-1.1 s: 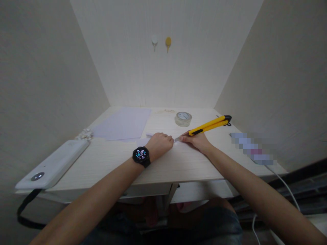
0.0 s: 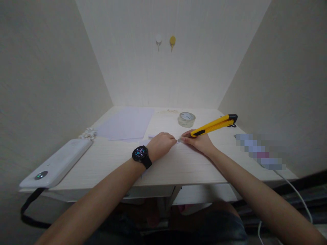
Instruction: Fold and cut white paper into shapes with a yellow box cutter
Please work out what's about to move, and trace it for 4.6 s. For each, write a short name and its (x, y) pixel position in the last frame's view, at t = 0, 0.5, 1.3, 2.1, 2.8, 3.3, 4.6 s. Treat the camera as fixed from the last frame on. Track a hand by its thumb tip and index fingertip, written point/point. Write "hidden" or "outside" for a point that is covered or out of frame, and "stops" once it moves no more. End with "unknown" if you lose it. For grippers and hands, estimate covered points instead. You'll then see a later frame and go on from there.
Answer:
yellow box cutter: (212, 127) (213, 123) (221, 122) (204, 121) (226, 142) (220, 147) (228, 147)
narrow white paper strip: (153, 137) (152, 139) (152, 137) (164, 129) (159, 141) (162, 142) (167, 141)
left hand: (173, 144)/(174, 146) (175, 144)/(176, 144) (174, 140)/(177, 139) (171, 129)/(173, 124) (175, 129)/(177, 129) (175, 129)/(177, 127) (176, 129)/(176, 124)
right hand: (182, 139)/(183, 138) (183, 136)/(184, 137) (191, 130)/(193, 129) (203, 135)/(206, 133) (186, 126)/(188, 132) (184, 126)/(183, 132) (185, 123)/(183, 125)

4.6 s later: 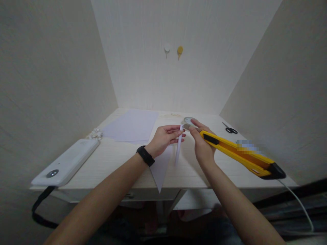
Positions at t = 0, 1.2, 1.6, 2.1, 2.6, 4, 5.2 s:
yellow box cutter: (235, 152) (215, 127) (206, 132) (206, 132) (206, 133) (217, 138) (219, 137)
folded white paper triangle: (160, 168) (160, 168) (160, 168) (150, 167) (168, 161) (174, 142) (163, 133)
narrow white paper strip: (179, 144) (179, 137) (181, 141) stops
left hand: (184, 133)/(183, 128) (180, 129)/(180, 128) (173, 145)/(163, 141) (163, 161)/(155, 147) (177, 153)/(174, 145) (173, 131)/(170, 135) (163, 121)/(162, 127)
right hand: (193, 128)/(191, 129) (209, 140)/(210, 139) (208, 141)/(208, 141) (207, 143)/(215, 146) (210, 133)/(208, 132) (214, 136)/(216, 136) (167, 145)/(166, 132)

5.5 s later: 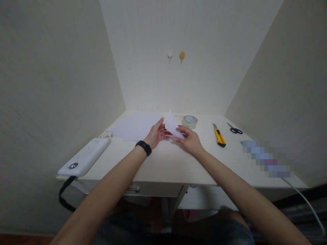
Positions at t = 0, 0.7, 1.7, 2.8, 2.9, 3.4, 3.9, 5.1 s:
folded white paper triangle: (171, 126) (175, 132) (179, 134) (182, 130) (185, 126) (185, 124) (187, 122) (174, 134)
left hand: (164, 118)/(171, 126) (174, 127)/(171, 133) (170, 127)/(168, 125) (170, 134)/(173, 128) (172, 131)/(173, 129) (170, 124)/(170, 123) (169, 125)/(169, 126) (172, 126)/(168, 120)
right hand: (173, 139)/(175, 130) (171, 145)/(176, 126) (193, 132)/(190, 126) (193, 132)/(192, 131) (195, 129)/(193, 129) (198, 126)/(195, 128) (199, 126)/(199, 128) (188, 129)/(191, 125)

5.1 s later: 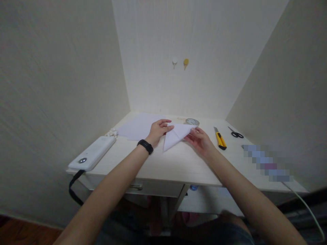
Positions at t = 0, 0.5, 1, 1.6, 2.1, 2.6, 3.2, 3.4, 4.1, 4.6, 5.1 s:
folded white paper triangle: (176, 135) (181, 133) (187, 134) (188, 134) (188, 134) (188, 133) (189, 135) (190, 133) (177, 138) (178, 140) (178, 140)
left hand: (174, 127)/(171, 122) (175, 127)/(172, 125) (179, 130)/(177, 127) (180, 130)/(178, 127) (180, 130)/(178, 127) (180, 129)/(178, 127) (181, 129)/(179, 127) (180, 126)/(178, 126) (175, 122)/(177, 120) (176, 125)/(180, 120) (176, 125)/(181, 120)
right hand: (190, 131)/(192, 127) (179, 130)/(184, 125) (181, 130)/(187, 125) (182, 130)/(188, 124) (183, 130)/(189, 124) (183, 128)/(189, 124) (197, 120)/(200, 123) (197, 117)/(198, 120) (177, 116)/(179, 117) (180, 116)/(181, 117) (181, 114)/(183, 116)

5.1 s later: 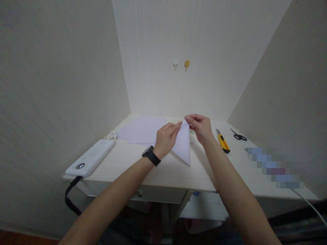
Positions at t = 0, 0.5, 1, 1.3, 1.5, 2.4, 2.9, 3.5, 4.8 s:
right hand: (185, 117)/(186, 118) (185, 117)/(186, 119) (184, 116)/(185, 120) (182, 117)/(182, 121) (182, 118)/(183, 121) (184, 118)/(185, 120) (184, 118)/(185, 120) (185, 118)/(186, 121) (181, 122)/(183, 125)

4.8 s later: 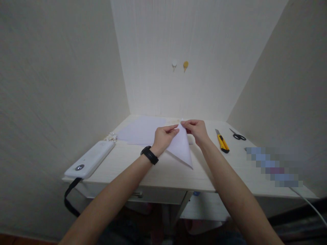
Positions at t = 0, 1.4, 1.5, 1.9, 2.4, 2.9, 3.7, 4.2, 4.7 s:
folded white paper triangle: (180, 146) (176, 141) (176, 141) (175, 139) (174, 138) (175, 137) (173, 138) (170, 137) (168, 134)
left hand: (179, 130)/(178, 125) (175, 128)/(173, 126) (174, 128)/(172, 126) (173, 127)/(171, 126) (172, 126)/(170, 124) (172, 126)/(169, 124) (170, 125)/(168, 124) (169, 124)/(166, 123) (166, 122)/(163, 121)
right hand: (180, 122)/(182, 126) (176, 131)/(180, 135) (176, 133)/(180, 136) (178, 136)/(182, 139) (179, 137)/(183, 141) (180, 139)/(184, 142) (180, 146)/(184, 148) (179, 149)/(185, 152) (180, 151)/(185, 151)

